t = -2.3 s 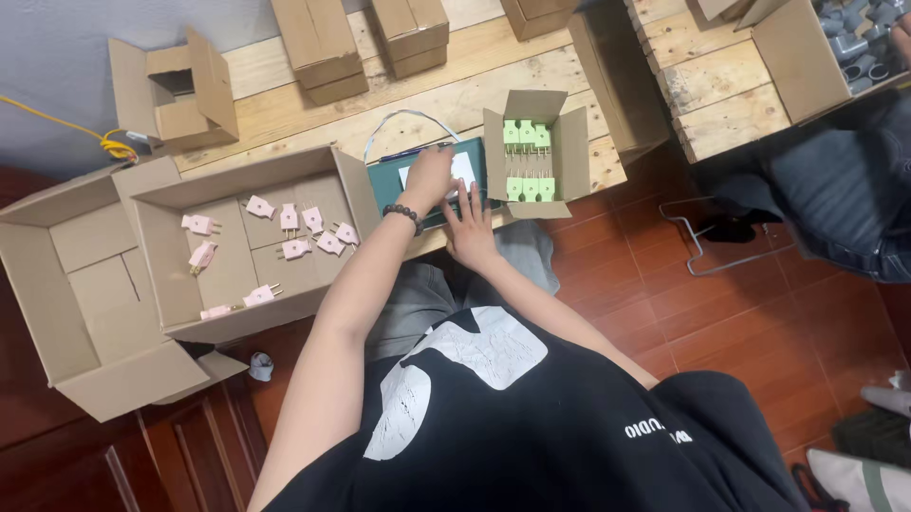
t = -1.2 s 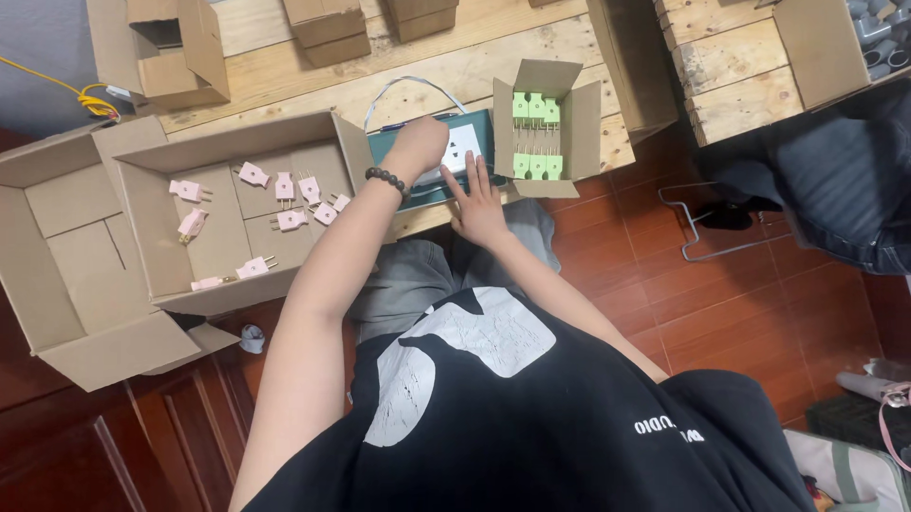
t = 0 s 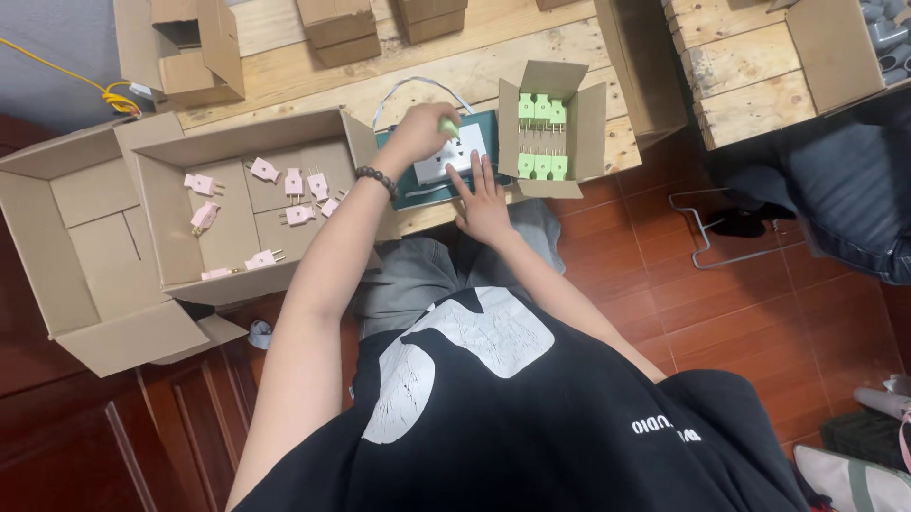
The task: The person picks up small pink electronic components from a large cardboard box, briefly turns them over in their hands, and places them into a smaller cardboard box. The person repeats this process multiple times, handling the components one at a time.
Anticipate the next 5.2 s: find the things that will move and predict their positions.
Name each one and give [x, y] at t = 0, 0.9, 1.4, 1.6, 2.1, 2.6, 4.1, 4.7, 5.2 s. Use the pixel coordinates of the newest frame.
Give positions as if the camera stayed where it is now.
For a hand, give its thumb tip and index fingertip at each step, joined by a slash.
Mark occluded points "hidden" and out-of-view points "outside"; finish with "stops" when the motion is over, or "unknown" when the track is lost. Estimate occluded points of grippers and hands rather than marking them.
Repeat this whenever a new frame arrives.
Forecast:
light green plug: [450, 128] [462, 131] [468, 133] [443, 127] hidden hidden [572, 115] [564, 108] [563, 112]
left hand: [449, 138]/[457, 122] [466, 144]/[468, 148] [470, 149]/[461, 128] [444, 135]/[451, 119] [435, 151]/[443, 156] [444, 163]/[435, 146] [376, 200]/[368, 182] [372, 204]/[370, 196] [372, 207]/[370, 198]
right hand: [458, 217]/[447, 164] [458, 219]/[453, 177] [458, 219]/[451, 171] [458, 218]/[448, 166] [458, 216]/[449, 163] [457, 218]/[447, 165] [573, 126]/[570, 124] [568, 113]/[563, 123] [568, 120]/[566, 129]

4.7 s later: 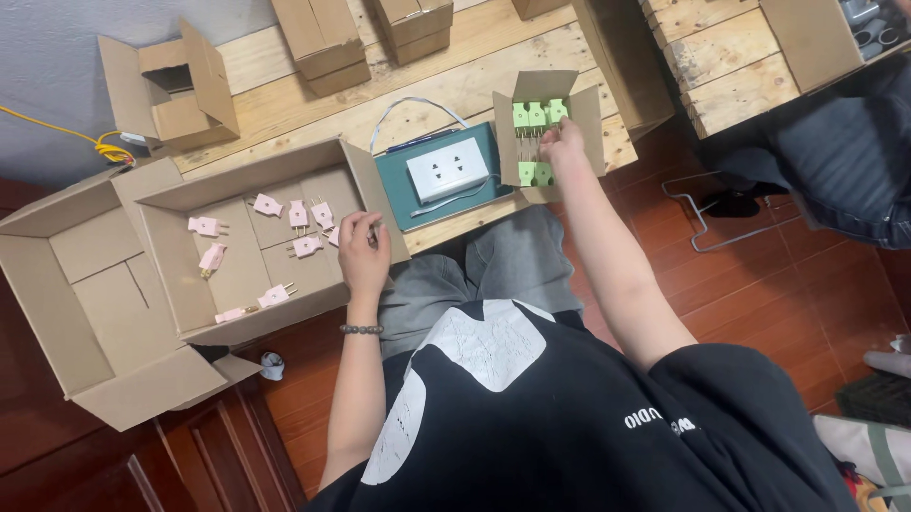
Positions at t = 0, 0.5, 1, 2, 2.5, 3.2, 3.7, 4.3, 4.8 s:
light green plug: [557, 111] [555, 115] [554, 114] [545, 116] [545, 116] [545, 116] [546, 118] [537, 123] [440, 134]
small cardboard box of green plugs: [541, 138] [541, 138] [541, 138] [541, 138] [541, 138] [538, 142] [551, 144] [553, 148] [471, 148]
left hand: [381, 227]/[378, 219] [381, 230]/[379, 221] [381, 225]/[379, 217] [288, 220]/[287, 209] [322, 257]/[309, 238] [416, 215]/[412, 185] [455, 185]/[448, 150] [493, 136]/[478, 126] [418, 173]/[400, 147]
right hand: [561, 116]/[556, 125] [561, 122]/[559, 131] [561, 122]/[560, 133] [532, 185]/[527, 167] [525, 258]/[519, 251] [544, 193]/[552, 195] [574, 188]/[583, 180] [590, 189]/[595, 177] [531, 165]/[526, 149]

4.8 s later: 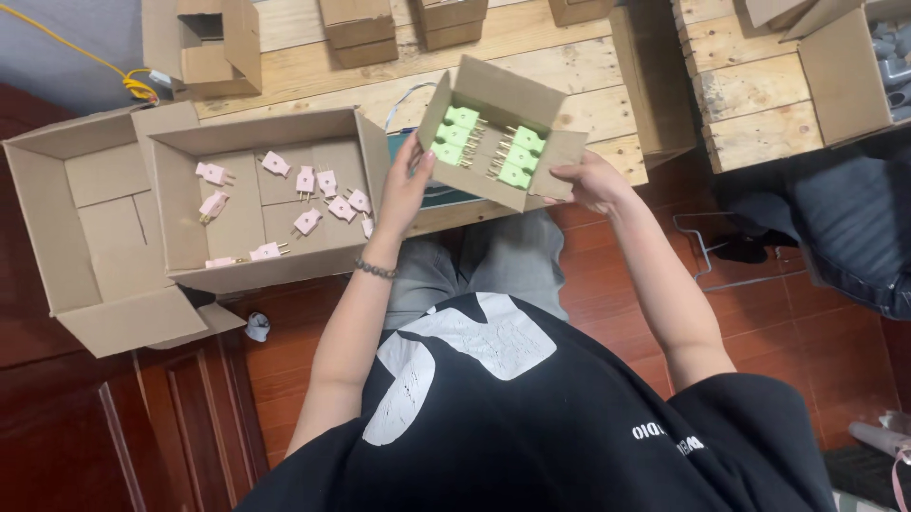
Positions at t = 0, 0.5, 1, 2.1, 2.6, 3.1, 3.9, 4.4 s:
light green plug: [463, 118] [398, 150] [402, 145] hidden hidden hidden hidden hidden
small cardboard box of green plugs: [492, 139] [437, 155] [438, 151] [439, 157] [440, 154] [442, 156] [450, 159] [453, 186]
left hand: [435, 153]/[422, 126] [393, 195]/[374, 175] [401, 201]/[379, 175] [417, 218]/[415, 187] [401, 172]/[400, 130] [404, 168]/[404, 93] [418, 201]/[420, 152] [421, 222]/[424, 169]
right hand: [548, 167]/[547, 151] [497, 158]/[491, 147] [499, 153]/[497, 155] [481, 204]/[476, 170] [480, 168]/[485, 144] [483, 165]/[480, 148] [478, 209]/[481, 145] [510, 190]/[496, 175]

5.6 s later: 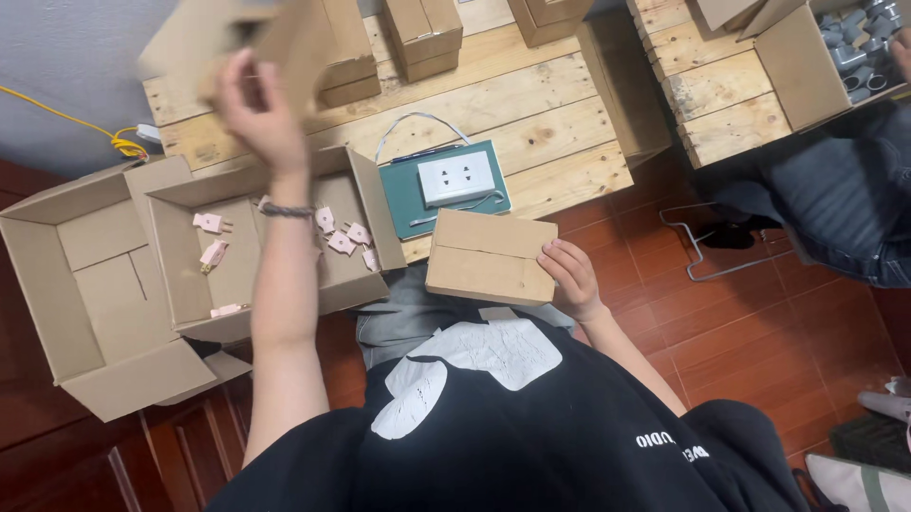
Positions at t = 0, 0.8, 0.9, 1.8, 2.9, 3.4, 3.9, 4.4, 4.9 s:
small cardboard box of green plugs: [491, 257] [543, 241] [537, 236] [170, 41] [242, 79] stops
small empty cardboard box: [249, 50] [558, 158] [558, 158] [558, 158] [558, 158] [561, 163] [566, 168] [569, 161] [558, 161]
left hand: [261, 73]/[248, 54] [496, 182]/[514, 162] [473, 187]/[496, 163] [188, 47]/[159, 50] [229, 114]/[245, 117] [437, 229]/[443, 213] [571, 211]/[570, 204] [550, 199]/[543, 172] [523, 198]/[545, 133]
right hand: [536, 267]/[541, 257] [588, 259]/[593, 250] [581, 250]/[587, 242] [507, 214]/[526, 187] [604, 210]/[621, 203] [574, 185]/[574, 168] [557, 215]/[557, 179] [572, 210]/[605, 190] [573, 212]/[589, 199]

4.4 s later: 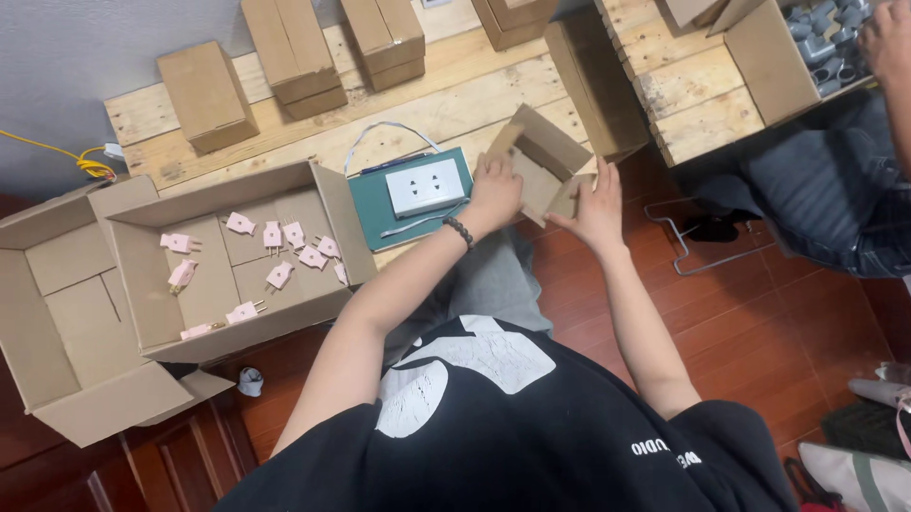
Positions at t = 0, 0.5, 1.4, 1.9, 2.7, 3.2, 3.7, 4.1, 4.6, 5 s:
pink plug: [241, 223] [241, 223] [241, 223] [241, 223] [241, 223] [242, 215] [257, 233] [405, 257] [439, 265] [442, 272]
left hand: [522, 205]/[514, 178] [494, 205]/[513, 139] [490, 178]/[491, 171] [456, 193]/[460, 152] [224, 263]/[213, 249] [248, 222]/[252, 213] [267, 244]/[249, 227] [399, 276]/[388, 254] [426, 277]/[428, 251] [432, 281]/[433, 254]
right hand: [544, 216]/[576, 195] [547, 216]/[563, 203] [554, 213]/[560, 200] [553, 222]/[560, 194] [463, 295]/[458, 288] [484, 296]/[482, 289] [464, 275]/[460, 267] [428, 280]/[427, 235] [451, 280]/[459, 247] [453, 286]/[460, 253]

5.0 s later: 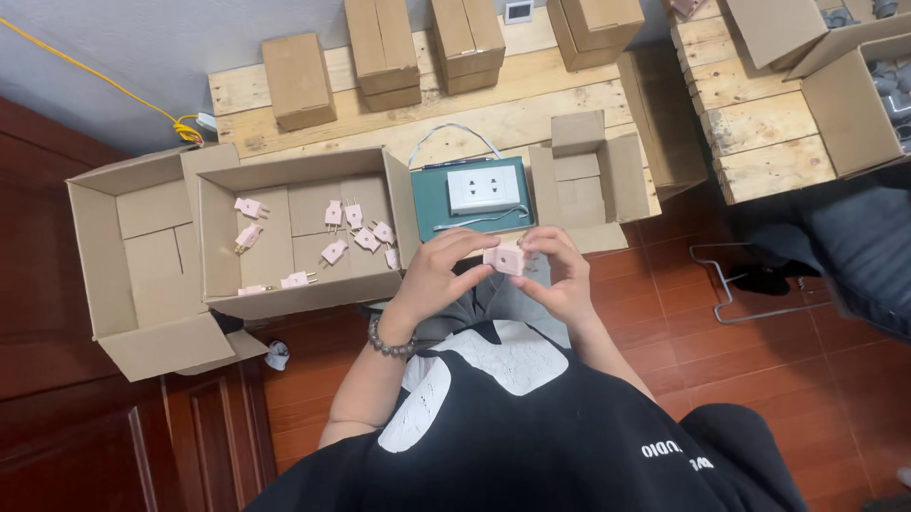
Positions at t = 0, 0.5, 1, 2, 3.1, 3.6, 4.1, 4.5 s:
pink plug: [505, 259] [508, 269] [504, 267] [503, 267] [502, 270] [496, 278] [454, 211] [465, 180]
left hand: [493, 266]/[501, 239] [493, 284]/[495, 258] [491, 279]/[496, 251] [505, 284]/[503, 247] [501, 284]/[502, 250] [507, 296]/[502, 255] [469, 219]/[457, 196] [467, 191]/[461, 175]
right hand: [511, 275]/[522, 245] [516, 283]/[525, 254] [509, 284]/[524, 254] [506, 284]/[515, 248] [511, 289]/[521, 262] [504, 283]/[502, 262] [479, 265]/[479, 238] [476, 244]/[476, 197]

